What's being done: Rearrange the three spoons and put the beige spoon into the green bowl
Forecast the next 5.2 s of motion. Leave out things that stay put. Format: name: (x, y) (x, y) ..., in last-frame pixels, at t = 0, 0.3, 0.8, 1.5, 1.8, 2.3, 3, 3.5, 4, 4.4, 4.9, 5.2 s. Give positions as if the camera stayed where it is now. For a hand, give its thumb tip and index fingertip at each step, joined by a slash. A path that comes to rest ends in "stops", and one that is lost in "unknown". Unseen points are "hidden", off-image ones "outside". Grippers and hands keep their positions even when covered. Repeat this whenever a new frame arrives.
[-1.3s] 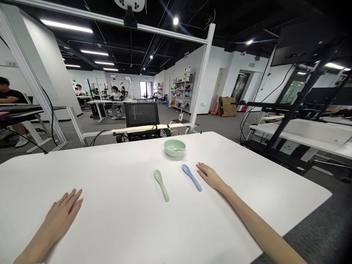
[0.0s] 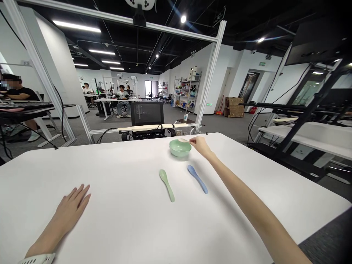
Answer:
beige spoon: (187, 141) (215, 157) (221, 169) (222, 169) (222, 169) (221, 168) (223, 170) stops
blue spoon: (197, 178) (197, 178) (197, 178) (197, 178) (197, 178) (197, 178) (168, 180) (154, 186) (168, 187) stops
green spoon: (167, 185) (167, 185) (167, 185) (167, 185) (167, 185) (167, 185) (167, 185) (166, 182) (195, 176) stops
left hand: (87, 197)/(87, 187) (86, 196)/(87, 187) (86, 196)/(86, 187) (86, 196)/(86, 187) (86, 196)/(86, 187) (87, 195)/(90, 186) (160, 180)/(160, 190) (156, 179)/(151, 190) (170, 180)/(164, 185) (163, 181)/(163, 188) stops
right hand: (190, 143)/(188, 144) (216, 158)/(215, 159) (222, 168)/(223, 173) (223, 169)/(222, 172) (222, 170)/(222, 171) (224, 170)/(224, 168) (170, 184)/(172, 179) (167, 187)/(167, 181) (196, 181)/(197, 177) stops

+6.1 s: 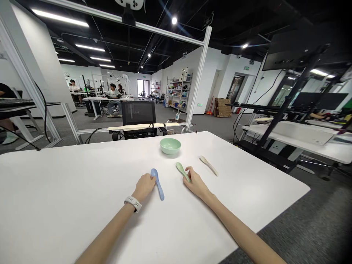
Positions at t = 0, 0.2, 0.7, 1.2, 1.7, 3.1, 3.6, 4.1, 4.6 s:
beige spoon: (209, 165) (209, 165) (209, 165) (209, 165) (209, 165) (209, 165) (205, 162) (177, 144) (171, 148)
left hand: (159, 180)/(154, 180) (159, 180)/(154, 179) (154, 172)/(152, 182) (161, 190)/(154, 189) (154, 183)/(149, 186) (67, 201)/(69, 191) (64, 201)/(68, 192) unknown
right hand: (185, 178)/(185, 172) (184, 177)/(185, 172) (186, 171)/(188, 171) (187, 172)/(189, 173) (187, 172)/(188, 173) (188, 166)/(185, 163) (205, 162)/(204, 164) (181, 145)/(178, 145) (175, 147)/(173, 148)

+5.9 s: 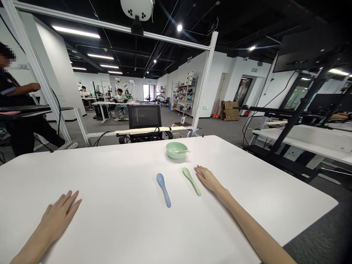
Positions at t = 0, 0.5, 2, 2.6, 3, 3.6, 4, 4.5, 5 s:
beige spoon: (181, 152) (180, 152) (149, 192) (165, 192) stops
blue spoon: (164, 189) (164, 189) (163, 186) (193, 169) (218, 172) stops
left hand: (76, 204)/(77, 193) (77, 202)/(76, 193) (150, 182)/(146, 198) (160, 184)/(162, 194) stops
right hand: (197, 172)/(193, 169) (184, 150)/(182, 149) (156, 191)/(156, 182) (194, 174)/(191, 166) (219, 174)/(216, 169) (220, 174)/(219, 169) stops

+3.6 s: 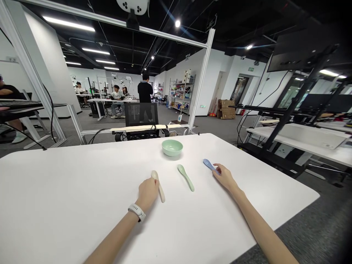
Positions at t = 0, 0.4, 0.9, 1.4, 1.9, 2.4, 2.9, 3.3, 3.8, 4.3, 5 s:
left hand: (155, 179)/(157, 188) (155, 179)/(157, 189) (155, 179)/(157, 189) (155, 178)/(157, 189) (155, 179)/(157, 188) (151, 167)/(151, 175) (145, 159)/(147, 166) (97, 177)/(96, 177) (67, 197)/(64, 188) stops
right hand: (214, 170)/(212, 166) (216, 171)/(213, 166) (216, 170)/(214, 166) (216, 170)/(214, 166) (216, 170)/(214, 166) (214, 169)/(215, 167) (213, 168)/(216, 167) (207, 166)/(204, 160) (193, 169)/(190, 164) (193, 169)/(189, 165) (189, 164)/(185, 161)

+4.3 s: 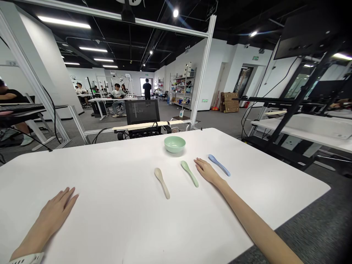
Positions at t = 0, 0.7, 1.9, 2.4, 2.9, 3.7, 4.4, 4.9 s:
beige spoon: (163, 183) (163, 183) (173, 145) (176, 146) (178, 147) (178, 147) (178, 147) (174, 146)
right hand: (196, 165)/(193, 161) (193, 160)/(189, 157) (174, 145)/(176, 146) (176, 141)/(177, 144) (194, 164)/(191, 160) (196, 166)/(193, 162) (189, 147)/(186, 146) (174, 148)/(175, 149)

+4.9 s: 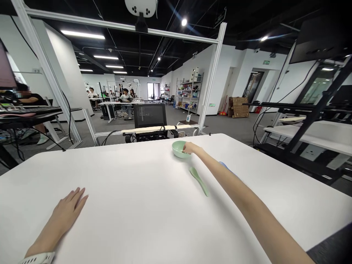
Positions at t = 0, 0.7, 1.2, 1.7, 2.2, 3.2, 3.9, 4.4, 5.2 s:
beige spoon: (182, 151) (203, 164) (203, 171) (197, 176) (198, 176) (197, 176) (199, 180) stops
green spoon: (199, 180) (199, 180) (189, 179) (168, 185) (167, 185) (165, 185) (166, 189) stops
left hand: (84, 197)/(83, 190) (194, 187)/(193, 174) (203, 196)/(198, 181) (178, 201)/(176, 185) (178, 203)/(176, 186) (175, 203)/(175, 186) (160, 193)/(161, 177) unknown
right hand: (182, 153)/(183, 154) (205, 167)/(204, 164) (204, 173)/(204, 171) (201, 180)/(198, 175) (201, 181)/(198, 175) (200, 180)/(197, 175) (200, 173)/(200, 171) (204, 170)/(200, 163) (204, 171)/(200, 167)

